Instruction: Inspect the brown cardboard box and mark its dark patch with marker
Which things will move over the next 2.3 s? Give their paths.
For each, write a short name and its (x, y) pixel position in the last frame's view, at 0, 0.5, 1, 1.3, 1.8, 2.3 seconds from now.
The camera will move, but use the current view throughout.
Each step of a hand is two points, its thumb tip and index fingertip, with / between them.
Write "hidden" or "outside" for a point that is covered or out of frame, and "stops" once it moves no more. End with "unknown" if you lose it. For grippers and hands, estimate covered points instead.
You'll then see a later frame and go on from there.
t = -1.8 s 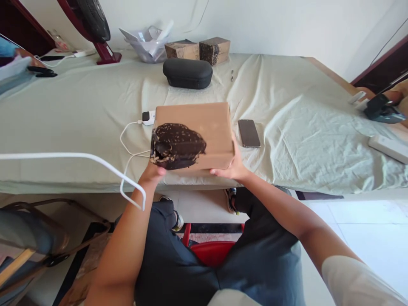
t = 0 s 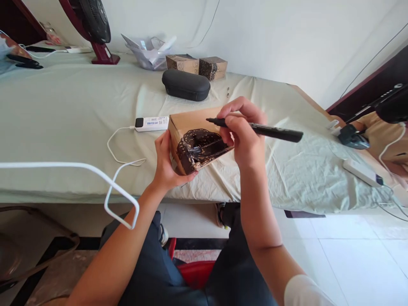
brown cardboard box with dark patch: (199, 140) (193, 142) (175, 137) (166, 134) (169, 134) (169, 132)
black marker pen: (256, 129) (239, 128) (259, 111) (224, 136) (214, 137) (215, 145)
right hand: (225, 107)/(222, 113) (201, 119)/(209, 130) (247, 109)/(245, 101) (222, 138)/(222, 133) (216, 139)/(213, 134) (202, 143)/(203, 137)

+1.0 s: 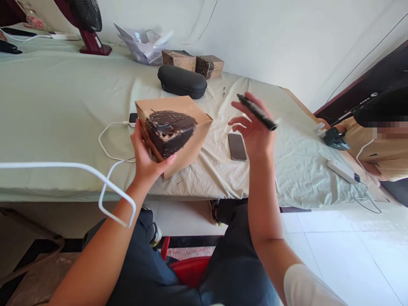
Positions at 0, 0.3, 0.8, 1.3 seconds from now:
brown cardboard box with dark patch: (174, 134) (164, 131) (167, 130) (167, 129)
black marker pen: (256, 111) (221, 135) (211, 136) (211, 144)
right hand: (245, 109)/(243, 101) (218, 137)/(218, 132) (212, 137)/(209, 133) (199, 142)/(199, 135)

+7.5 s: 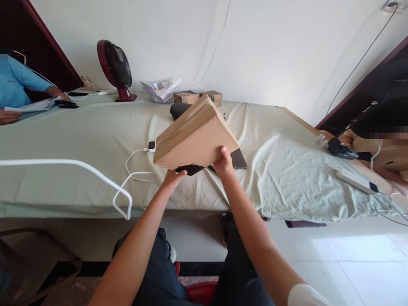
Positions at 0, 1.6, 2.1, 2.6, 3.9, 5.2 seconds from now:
brown cardboard box with dark patch: (196, 138) (201, 148) (206, 150) (206, 159) (200, 154) (186, 158)
left hand: (186, 170)/(182, 155) (178, 165)/(181, 151) (190, 178)/(181, 156) (194, 185)/(182, 152) (193, 181)/(187, 168) unknown
right hand: (220, 146)/(217, 133) (230, 146)/(233, 127) (229, 158)/(239, 120) (221, 164)/(219, 132) unknown

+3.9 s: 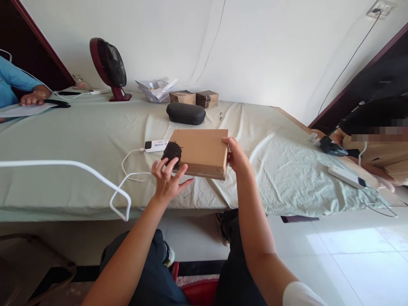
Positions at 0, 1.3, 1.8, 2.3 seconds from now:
brown cardboard box with dark patch: (198, 153) (184, 157) (185, 152) (201, 149)

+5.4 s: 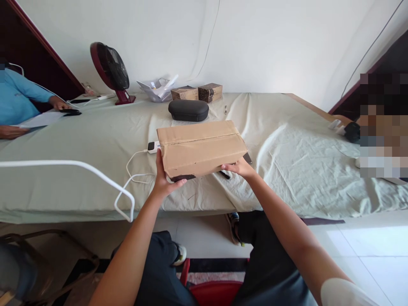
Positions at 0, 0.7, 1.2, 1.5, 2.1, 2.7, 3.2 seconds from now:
brown cardboard box with dark patch: (201, 150) (191, 157) (190, 158) (186, 160) (182, 150) (174, 158) (175, 158)
black marker pen: (225, 174) (225, 174) (225, 174) (225, 174) (219, 169) (214, 164) (219, 159)
black marker cap: hidden hidden hidden hidden hidden (209, 161) (215, 155)
left hand: (187, 181)/(161, 149) (187, 185)/(156, 152) (174, 179)/(163, 153) (168, 176)/(154, 152) unknown
right hand: (221, 167)/(216, 154) (217, 171)/(223, 137) (213, 170)/(216, 142) (211, 172)/(214, 141) (206, 173)/(207, 148) (216, 167)/(216, 166) (218, 159)/(219, 164)

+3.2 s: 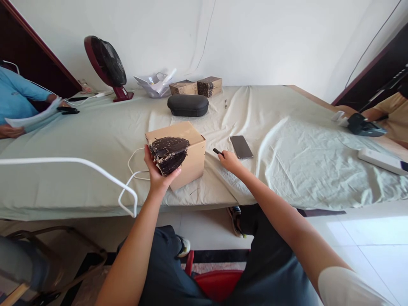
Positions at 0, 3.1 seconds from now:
brown cardboard box with dark patch: (176, 154) (183, 148)
black marker pen: (220, 154) (235, 150)
left hand: (181, 169)/(146, 144) (187, 167)/(155, 144)
right hand: (219, 154)/(220, 159) (232, 151)/(231, 145)

